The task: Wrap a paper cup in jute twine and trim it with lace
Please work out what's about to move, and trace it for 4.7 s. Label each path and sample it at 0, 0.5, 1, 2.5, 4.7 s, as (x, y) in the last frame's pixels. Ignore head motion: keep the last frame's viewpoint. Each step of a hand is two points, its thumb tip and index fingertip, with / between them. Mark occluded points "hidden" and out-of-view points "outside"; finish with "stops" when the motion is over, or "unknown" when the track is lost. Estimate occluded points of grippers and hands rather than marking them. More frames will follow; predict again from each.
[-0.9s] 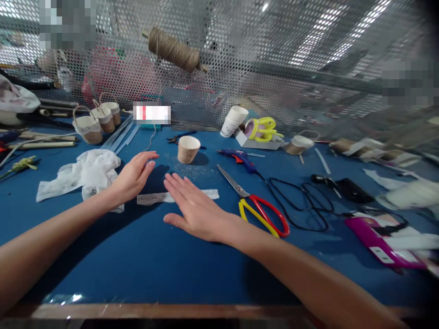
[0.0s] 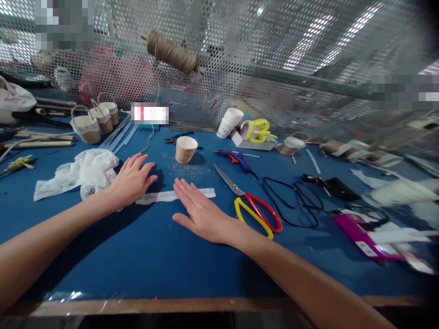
white lace strip: (173, 196) (173, 196) (173, 196) (178, 190) (187, 157)
left hand: (154, 176)/(153, 166) (158, 192)/(149, 191) (140, 173)/(123, 184) (146, 185)/(143, 185) (181, 124)/(180, 124)
right hand: (170, 219)/(171, 187) (189, 212)/(190, 185) (197, 196)/(195, 180) (213, 193)/(211, 191) (190, 176)/(191, 173)

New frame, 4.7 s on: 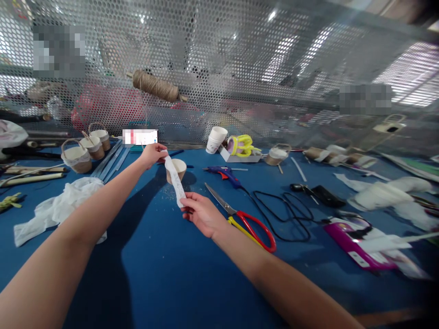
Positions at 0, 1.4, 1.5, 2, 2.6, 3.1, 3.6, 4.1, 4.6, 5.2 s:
white lace strip: (176, 181) (160, 205) (160, 206) (159, 205) (169, 227) (153, 198) (156, 211) stops
left hand: (169, 147)/(168, 146) (159, 196)/(160, 181) (159, 191)/(158, 177) (156, 183)/(154, 171) (139, 160)/(142, 157) (149, 174)/(153, 174) (156, 190)/(153, 174) (146, 177)/(152, 174) (145, 174)/(151, 173) (154, 185)/(152, 174)
right hand: (179, 200)/(180, 197) (155, 244)/(161, 209) (155, 238)/(162, 205) (155, 241)/(160, 206) (135, 202)/(146, 181) (148, 236)/(155, 203) (147, 250)/(153, 214) (140, 212)/(150, 188) (148, 199)/(155, 180) (149, 257)/(152, 219)

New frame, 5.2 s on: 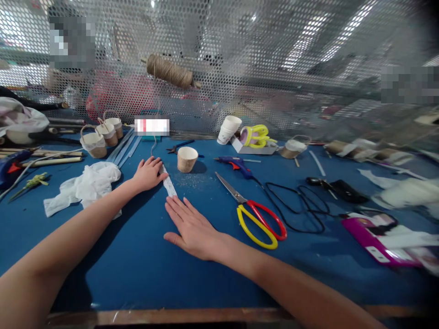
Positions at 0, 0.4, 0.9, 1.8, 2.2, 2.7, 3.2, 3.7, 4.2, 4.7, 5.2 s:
white lace strip: (171, 190) (171, 190) (171, 194) (190, 163) (191, 170) (191, 173) (191, 172) (192, 171) (191, 164) stops
large scissors with red and yellow handles: (245, 202) (245, 202) (245, 202) (245, 202) (245, 202) (245, 202) (245, 202) (252, 200) (238, 236) (234, 234) (231, 236)
left hand: (166, 173)/(163, 163) (172, 180)/(168, 166) (162, 166)/(159, 165) (180, 137)/(179, 134) (179, 162)/(178, 172) (193, 184)/(191, 186) (192, 185)/(187, 186) (192, 190)/(189, 188) (188, 176)/(187, 176) stops
right hand: (162, 235)/(164, 203) (174, 224)/(175, 198) (184, 215)/(186, 216) (194, 186)/(193, 180) (192, 189)/(189, 184) (198, 191)/(195, 184) (251, 218)/(244, 199) (252, 201)/(239, 203) (284, 233)/(222, 242) (263, 223)/(225, 245) (257, 225)/(222, 247)

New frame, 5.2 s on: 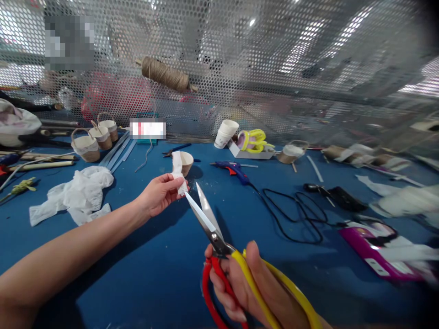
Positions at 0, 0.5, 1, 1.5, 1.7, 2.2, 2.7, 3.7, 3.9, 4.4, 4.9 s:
large scissors with red and yellow handles: (223, 249) (218, 247) (215, 248) (212, 248) (211, 247) (210, 241) (210, 243) (207, 233) (208, 232) (207, 227) (206, 222)
left hand: (181, 180)/(180, 182) (184, 185)/(183, 185) (189, 192)/(184, 191) (194, 197)/(185, 194) (194, 198)/(185, 193) (194, 199)/(186, 193) (195, 200)/(187, 194) (197, 202)/(191, 195) (197, 202)/(191, 194) (200, 205)/(193, 196) (200, 204)/(194, 195)
right hand: (250, 239)/(213, 261) (240, 235)/(202, 251) (238, 239)/(201, 253) (233, 234)/(198, 251) (233, 232)/(198, 251) (228, 226)/(196, 247) (225, 227)/(197, 250) (223, 219)/(196, 240) (221, 219)/(197, 239) (223, 213)/(197, 234) (219, 209)/(199, 228)

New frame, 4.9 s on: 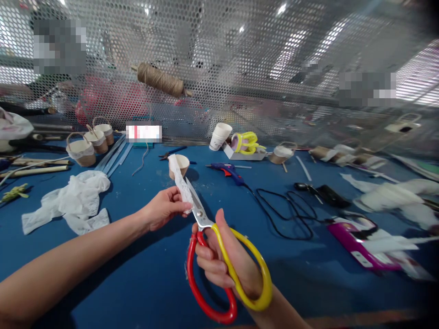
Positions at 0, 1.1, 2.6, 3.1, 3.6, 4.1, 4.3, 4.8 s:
large scissors with red and yellow handles: (204, 223) (203, 217) (202, 214) (202, 209) (201, 204) (200, 201) stops
left hand: (198, 205)/(192, 197) (199, 209)/(193, 202) (189, 181)/(188, 184) (191, 182)/(190, 181) (192, 183)/(191, 183) (192, 184)/(190, 185) (193, 185)/(191, 186) (193, 186)/(193, 187)
right hand: (216, 210)/(197, 229) (218, 203)/(196, 224) (213, 203)/(194, 221) (219, 197)/(196, 217) (212, 189)/(194, 211) (210, 186)/(193, 208) stops

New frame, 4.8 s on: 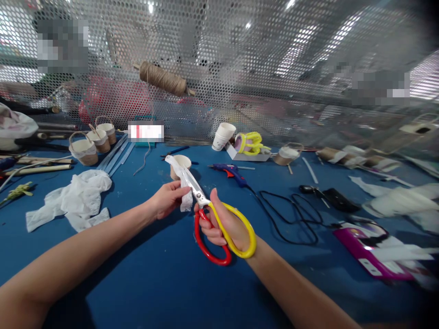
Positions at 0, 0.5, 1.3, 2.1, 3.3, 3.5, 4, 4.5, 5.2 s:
left hand: (194, 188)/(194, 188) (182, 170)/(181, 176) (183, 169)/(177, 175) (175, 167)/(177, 167) (183, 176)/(181, 173) (183, 177)/(181, 173) (184, 178)/(182, 173) (186, 181)/(184, 175) (190, 185)/(187, 176)

